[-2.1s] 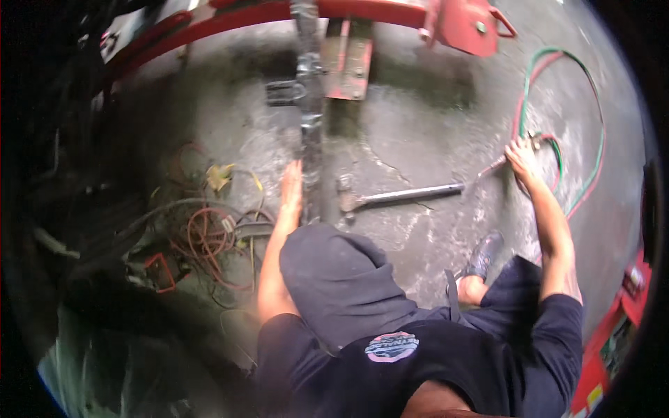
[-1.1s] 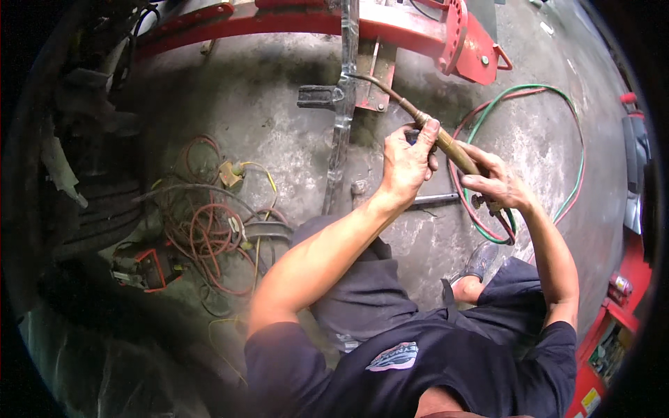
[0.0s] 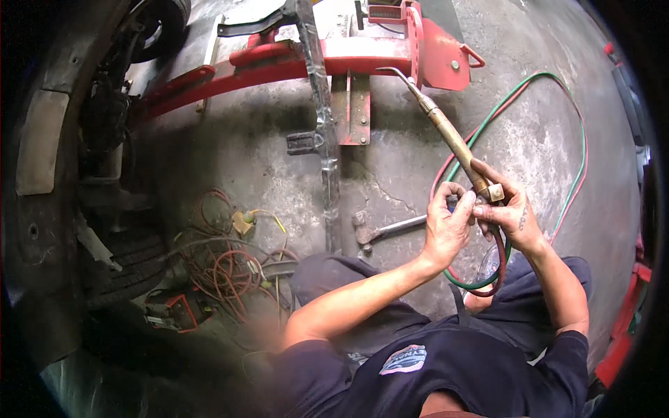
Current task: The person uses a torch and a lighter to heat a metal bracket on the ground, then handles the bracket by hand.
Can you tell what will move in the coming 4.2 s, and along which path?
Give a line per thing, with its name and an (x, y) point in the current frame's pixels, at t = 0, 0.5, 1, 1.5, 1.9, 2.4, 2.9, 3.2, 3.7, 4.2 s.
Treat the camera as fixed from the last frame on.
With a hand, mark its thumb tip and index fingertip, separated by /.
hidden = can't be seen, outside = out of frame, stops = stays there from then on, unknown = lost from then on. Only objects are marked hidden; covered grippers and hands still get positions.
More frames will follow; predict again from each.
brass gas torch with red and green hoses: (443, 126) (450, 140) (449, 158) (453, 158) (454, 153) (450, 154) (425, 147) (427, 147) (435, 152) (392, 150)
blue lighter: (452, 202) (357, 143) (343, 122) (351, 125) (360, 129) (423, 153) (390, 145) (395, 144) (398, 151) (371, 152)
left hand: (470, 192)/(464, 193) (349, 126)/(356, 124) (327, 116)/(341, 108) (331, 113)/(351, 114) (352, 109)/(369, 117) (444, 144)/(443, 156) (410, 129)/(413, 146) (413, 128)/(418, 139) (419, 133)/(423, 154) (375, 132)/(393, 142)
right hand: (476, 210)/(473, 165) (503, 228)/(491, 179) (509, 239)/(491, 191) (510, 237)/(494, 191) (511, 237)/(496, 189) (498, 236)/(489, 188) (495, 216)/(495, 214) (498, 224)/(486, 203) (507, 223)/(490, 170) (466, 194)/(413, 152)

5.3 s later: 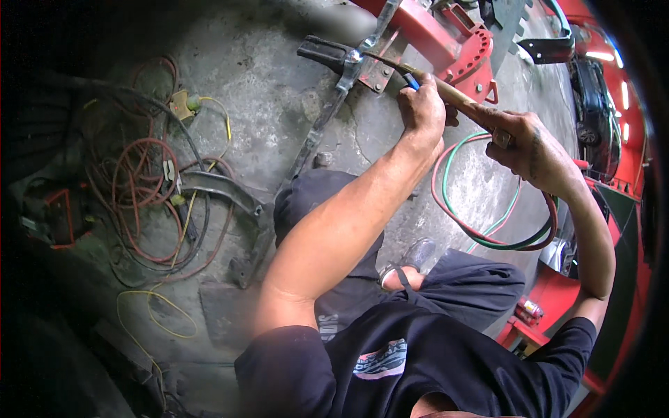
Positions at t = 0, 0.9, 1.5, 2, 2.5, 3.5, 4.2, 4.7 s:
brass gas torch with red and green hoses: (451, 94) (451, 95) (452, 94) (461, 105) (456, 102) stops
blue lighter: (412, 82) (412, 81) (414, 81) (427, 88) (419, 85) stops
left hand: (421, 68)/(440, 84) (422, 69)/(442, 83) (423, 66)/(436, 83) (439, 77)/(453, 97) (431, 73)/(444, 88) (433, 76)/(434, 83) (426, 71)/(436, 85) (427, 72)/(433, 83)
right hand: (502, 147)/(468, 101) (494, 143)/(471, 104) (489, 147)/(468, 104) (498, 166)/(485, 123) (488, 156)/(474, 115) (490, 148)/(470, 113) stops

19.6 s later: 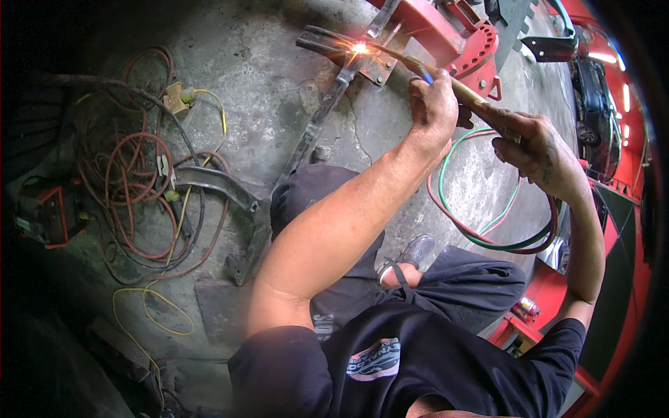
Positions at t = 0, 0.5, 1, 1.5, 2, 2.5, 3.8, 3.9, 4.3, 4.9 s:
left hand: (439, 66)/(446, 79) (441, 63)/(445, 75) (438, 64)/(455, 77) (437, 65)/(455, 76) (439, 65)/(456, 77) (439, 65)/(456, 76) (438, 65)/(459, 78) stops

